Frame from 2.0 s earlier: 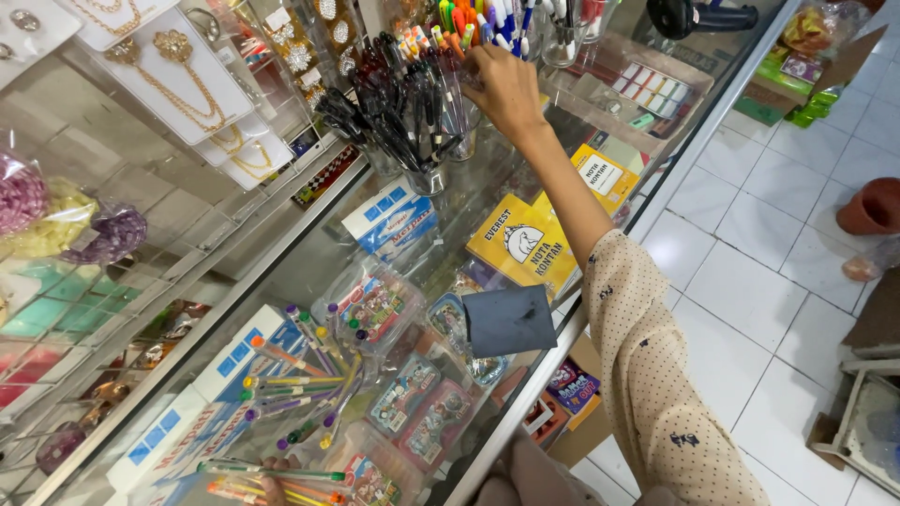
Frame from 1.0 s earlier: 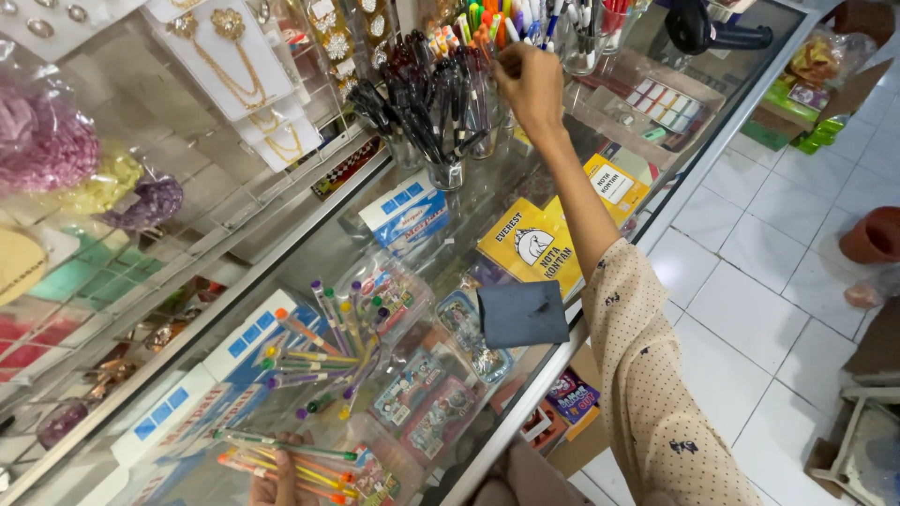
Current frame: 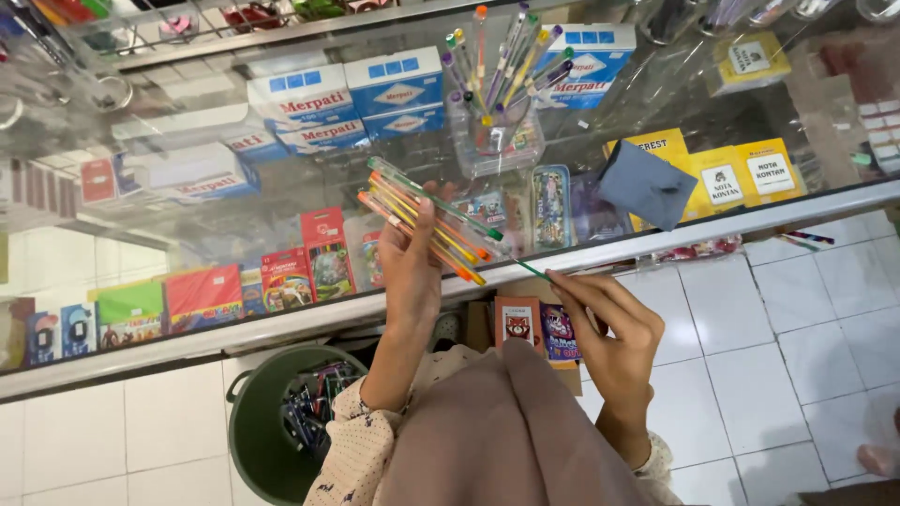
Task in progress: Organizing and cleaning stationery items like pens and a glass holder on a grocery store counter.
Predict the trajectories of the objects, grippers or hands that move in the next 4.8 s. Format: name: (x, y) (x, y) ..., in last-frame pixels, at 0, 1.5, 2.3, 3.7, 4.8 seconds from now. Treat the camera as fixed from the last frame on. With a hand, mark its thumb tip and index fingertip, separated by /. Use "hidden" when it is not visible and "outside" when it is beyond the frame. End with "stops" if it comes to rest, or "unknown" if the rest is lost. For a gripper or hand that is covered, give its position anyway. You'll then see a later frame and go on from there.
green gel pen: (529, 267) (477, 213) (509, 197) (520, 190) (533, 270)
bunch of orange, yellow and green pens: (429, 221) (413, 191) (395, 183) (426, 208) (426, 208)
left hand: (425, 205)/(432, 187) (416, 173)/(406, 164) (403, 183)/(399, 156) (476, 212)/(472, 162) (516, 285)/(523, 272)
right hand: (564, 288)/(560, 262) (490, 225)/(488, 211) (551, 231)/(552, 218) (558, 223)/(559, 211) (592, 247)/(587, 231)

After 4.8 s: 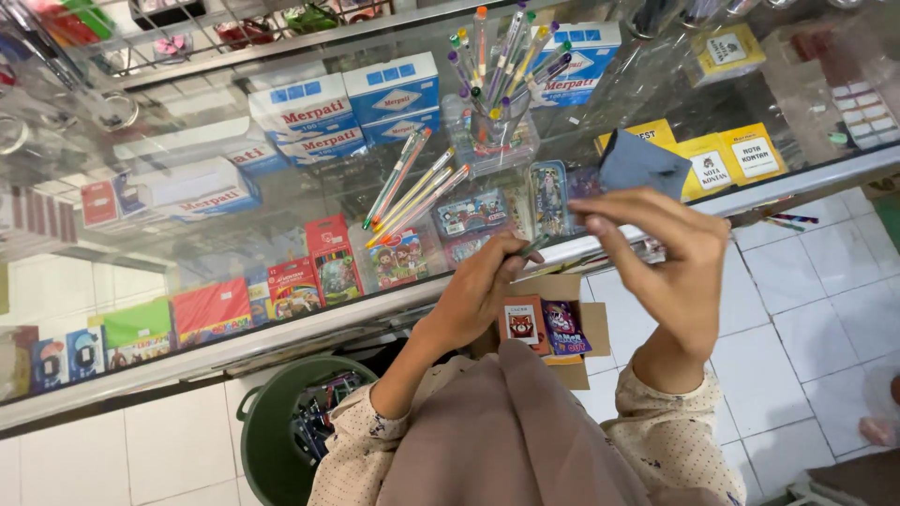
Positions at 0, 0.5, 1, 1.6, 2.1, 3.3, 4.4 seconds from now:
green gel pen: (534, 246) (521, 237) (439, 262) (428, 257) (420, 252) (426, 251) (436, 248)
glass of orange pens: hidden hidden outside (807, 15) (801, 54) (775, 74) (774, 74)
left hand: (519, 262)/(525, 249) (525, 248)/(530, 243) (445, 262)/(450, 249) (433, 259)/(439, 242) (425, 251)/(430, 236) (433, 251)/(436, 236) (440, 249)/(447, 235)
right hand: (595, 213)/(589, 196) (656, 217)/(664, 170) outside (820, 20)/(823, 9) (813, 86)/(812, 68) (748, 117)/(754, 98) (757, 94)/(774, 82)

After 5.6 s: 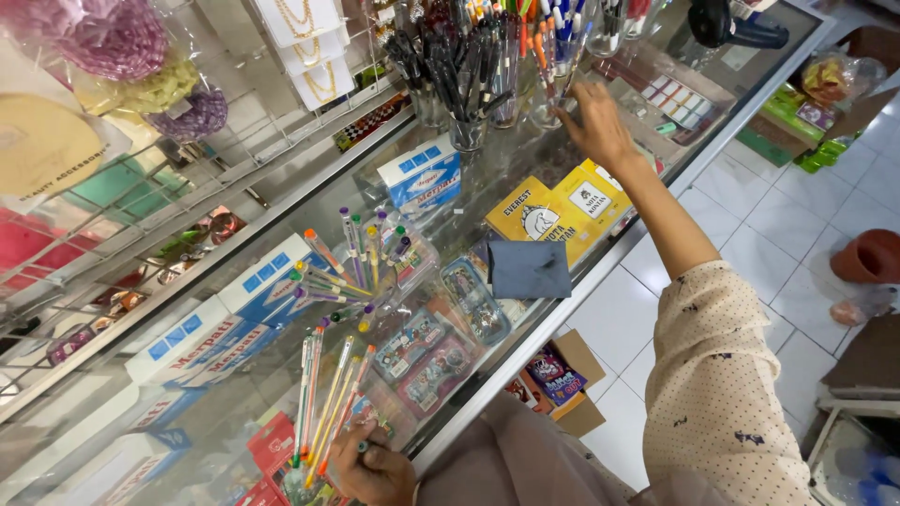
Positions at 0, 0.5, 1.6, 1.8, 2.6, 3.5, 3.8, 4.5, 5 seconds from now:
green gel pen: (364, 446) (360, 449) (384, 424) (388, 425) (391, 444) (410, 472) (415, 475) (421, 483) (422, 474)
glass of orange pens: (546, 90) (533, 77) hidden hidden hidden hidden hidden hidden hidden
left hand: (369, 449)/(367, 424) (366, 452)/(361, 428) (398, 428)/(382, 420) (394, 454)/(377, 452) (391, 479)/(375, 469) (403, 503)/(384, 494) outside/(391, 496) outside/(404, 492) outside/(403, 491)
right hand: (556, 113)/(568, 95) (531, 95)/(554, 73) (438, 393)/(404, 377) (406, 370)/(399, 377) (419, 399)/(401, 396) (436, 435)/(421, 425) (442, 437)/(424, 429) (442, 459)/(437, 443) (442, 453)/(452, 437)

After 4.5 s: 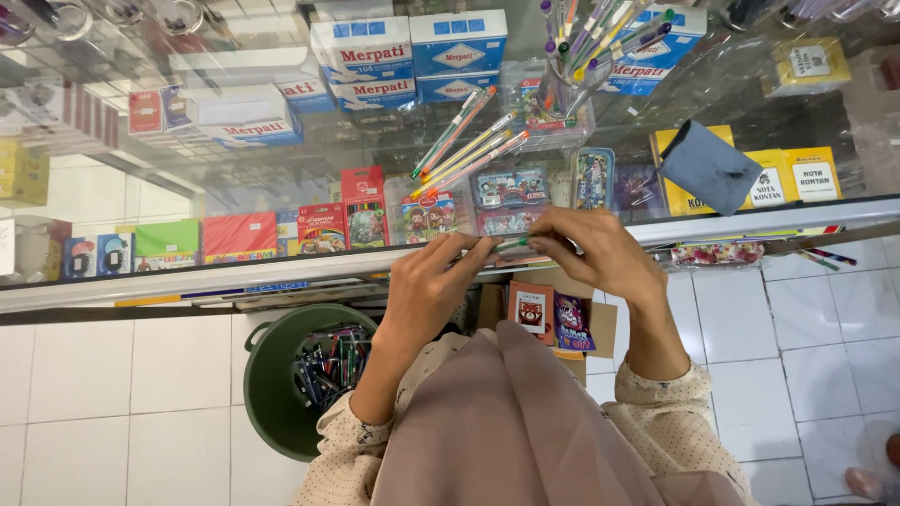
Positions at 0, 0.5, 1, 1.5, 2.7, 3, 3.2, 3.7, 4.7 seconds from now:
green gel pen: (503, 246) (501, 246) (483, 245) (493, 239) (562, 185) (718, 29) outside (616, 18) hidden
bunch of orange, yellow and green pens: (465, 145) (465, 145) (465, 145) (465, 145) (465, 145) (468, 140) (461, 134) (450, 131) outside
left hand: (486, 261)/(492, 236) (475, 260)/(491, 236) (474, 263)/(493, 230) (493, 254)/(515, 237) (532, 239)/(562, 215) (477, 179)/(437, 109) (467, 157)/(446, 104) (444, 145)/(446, 126) outside
right hand: (532, 243)/(535, 231) (521, 248)/(535, 247) (520, 241)/(533, 252) (534, 248)/(543, 276) (569, 224)/(550, 223) (643, 66)/(634, 61) (610, 42)/(613, 30) (599, 35)/(612, 26) outside

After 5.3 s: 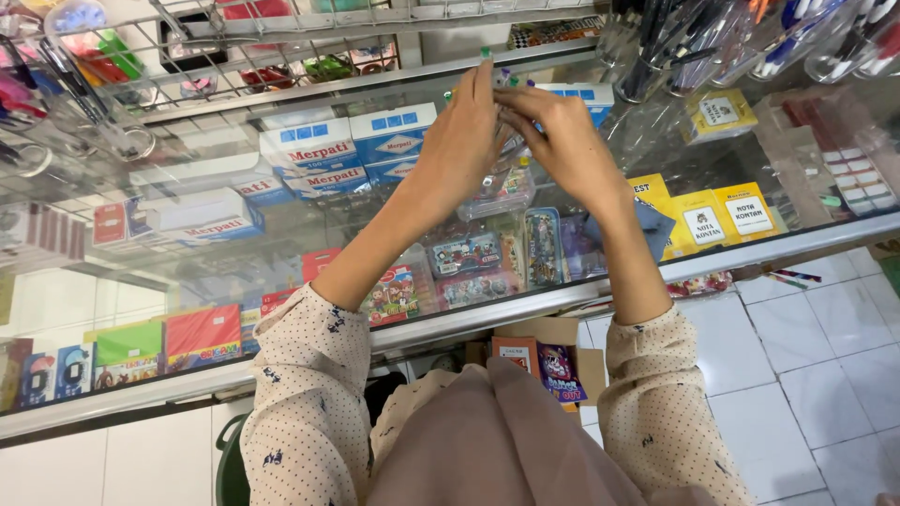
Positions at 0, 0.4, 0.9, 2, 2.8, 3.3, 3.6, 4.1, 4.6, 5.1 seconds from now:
glass of multicolored gel pens: (498, 141) (498, 141) (492, 137) (519, 119) (598, 25) (608, 27) (599, 40) (578, 69) stops
blue-gray cloth: (651, 228) (651, 228) (651, 228) (630, 221) (643, 230) (644, 231) (611, 225) (458, 262) (416, 322) (467, 284)
clear glass holder: (132, 141) (132, 141) (132, 141) hidden hidden hidden hidden hidden (164, 156) (215, 156)
bunch of black pens: (84, 98) (84, 98) (84, 98) hidden hidden hidden hidden hidden (122, 118) (177, 121)
left hand: (498, 140)/(487, 60) (490, 101)/(487, 56) (481, 106)/(468, 69) (527, 162)/(505, 116) (607, 68)/(562, 34) (614, 74)/(560, 36) (545, 158)/(527, 118) (355, 320)/(358, 303) (197, 164)/(129, 167) (235, 169)/(168, 144)
right hand: (508, 122)/(496, 102) (507, 121)/(514, 62) (507, 135)/(505, 114) (600, 233)/(631, 194) (612, 238)/(640, 203) (599, 250)/(629, 203) (626, 219)/(623, 202) (492, 235)/(497, 210) (422, 325)/(419, 290) (487, 282)/(494, 261)

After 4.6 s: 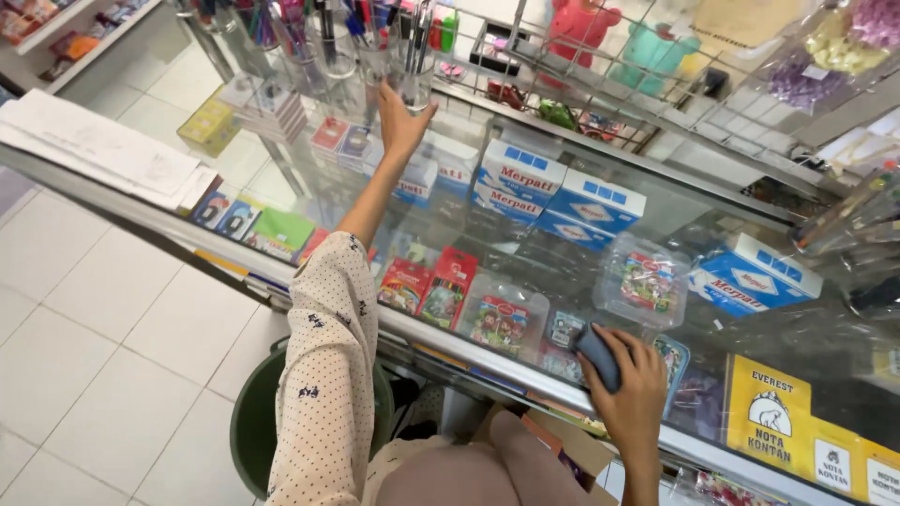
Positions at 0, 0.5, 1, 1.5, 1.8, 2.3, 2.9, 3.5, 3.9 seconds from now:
blue-gray cloth: (600, 356) (632, 346) (707, 383) (738, 372) (722, 369) (696, 367) (727, 319) (777, 328) (814, 337)
clear glass holder: (409, 84) (486, 109) (681, 352) (695, 379) (687, 381) (681, 382) (718, 389) stops
bunch of black pens: (419, 42) (490, 76) (689, 339) (679, 348) (668, 336) (654, 335) (687, 292) (699, 308) (699, 308)
left hand: (436, 107)/(387, 78) (489, 135)/(460, 87) (627, 373)/(635, 301) (629, 392)/(638, 320) (629, 389)/(627, 315) (627, 386)/(622, 332) (636, 394)/(650, 334) (632, 393)/(645, 331) (632, 387)/(651, 322)
right hand: (581, 357)/(598, 328) (639, 354)/(653, 341) (705, 353)/(706, 326) (665, 352)/(674, 343) (653, 362)/(666, 326) (643, 362)/(651, 324) (697, 320)/(708, 305) (714, 302)/(743, 298) (810, 345)/(821, 307)

